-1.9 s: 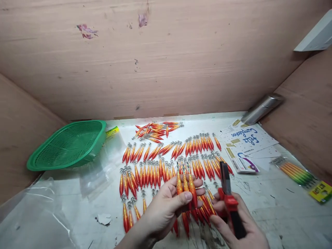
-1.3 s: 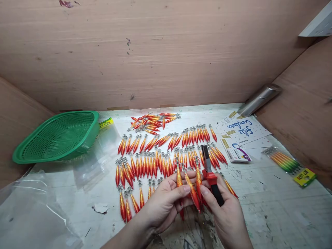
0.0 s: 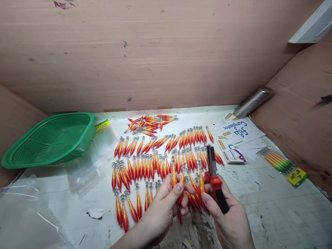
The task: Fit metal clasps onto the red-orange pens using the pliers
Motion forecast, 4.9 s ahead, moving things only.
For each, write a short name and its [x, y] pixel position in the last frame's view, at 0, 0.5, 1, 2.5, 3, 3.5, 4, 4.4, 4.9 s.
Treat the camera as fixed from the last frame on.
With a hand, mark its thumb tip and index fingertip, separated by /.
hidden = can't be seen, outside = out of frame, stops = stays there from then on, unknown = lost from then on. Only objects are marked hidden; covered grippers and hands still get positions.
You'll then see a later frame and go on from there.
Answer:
red and black pliers: [215, 181] [206, 180] [204, 193] [190, 198] [193, 198] [187, 201] stops
bunch of red-orange pen-shaped lures: [184, 183] [183, 181] [176, 180] [170, 181] [169, 181] [166, 184] stops
left hand: [187, 182]/[186, 184] [188, 186]/[189, 174] [180, 178]/[182, 175] [179, 183]/[175, 173] [175, 180]/[176, 174] [173, 186]/[171, 176] stops
right hand: [202, 193]/[201, 186] [191, 190]/[193, 193] [198, 199]/[193, 196] [188, 206]/[181, 205] [189, 207]/[181, 202] [186, 210]/[179, 202] [185, 210]/[178, 205] [184, 210]/[175, 201] [185, 210]/[180, 199]

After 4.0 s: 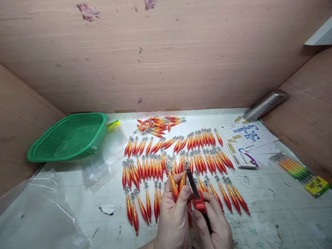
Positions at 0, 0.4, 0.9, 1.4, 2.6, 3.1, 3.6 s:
red and black pliers: [198, 203] [197, 203] [199, 203] [198, 202] [200, 202] [236, 199] [266, 196]
bunch of red-orange pen-shaped lures: [177, 184] [177, 185] [179, 185] [179, 184] [181, 184] [183, 184] [177, 163]
left hand: [187, 185]/[183, 177] [186, 186]/[181, 181] [185, 185]/[181, 179] [186, 186]/[183, 179] [188, 185]/[189, 180] [189, 188]/[190, 181] [183, 166]/[182, 167]

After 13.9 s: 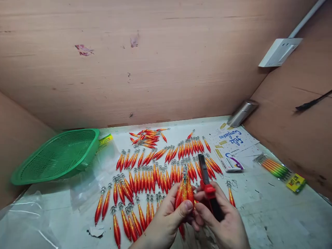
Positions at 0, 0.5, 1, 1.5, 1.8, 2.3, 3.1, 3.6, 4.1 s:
red and black pliers: [209, 189] [206, 186] [211, 180] [204, 187] [203, 187] [202, 187] [195, 186] [188, 208] [186, 208]
bunch of red-orange pen-shaped lures: [185, 192] [187, 192] [189, 190] [181, 185] [179, 184] [177, 184] [175, 186] [165, 183] hidden
left hand: [191, 200]/[195, 192] [188, 197]/[192, 200] [187, 197]/[195, 201] [183, 190]/[185, 184] [178, 190]/[183, 187] [174, 186]/[179, 186] [175, 187]/[181, 187] [169, 183]/[172, 183] unknown
right hand: [197, 203]/[198, 202] [197, 197]/[194, 192] [201, 191]/[200, 185] [196, 198]/[193, 192] [194, 200]/[191, 193] [191, 196]/[190, 191] [186, 195]/[185, 195] [185, 217]/[182, 215] [181, 215]/[177, 214]

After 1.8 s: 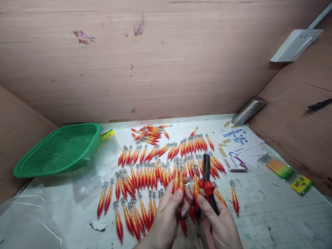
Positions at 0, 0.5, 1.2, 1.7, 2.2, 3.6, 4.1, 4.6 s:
red and black pliers: [208, 186] [207, 185] [200, 184] [192, 206] [190, 207] [190, 208] [221, 192] [282, 197]
bunch of red-orange pen-shaped lures: [183, 182] [181, 182] [179, 184] [169, 181] hidden [167, 180] [168, 179] [176, 189]
left hand: [183, 188]/[187, 185] [179, 185]/[183, 184] [180, 185]/[186, 185] [174, 181]/[176, 181] unknown
right hand: [199, 199]/[195, 191] [195, 194]/[194, 189] [190, 193]/[188, 193] [189, 215]/[186, 213] [185, 214]/[181, 212] [188, 219]/[183, 224] [220, 200]/[212, 200] [266, 201]/[268, 203]

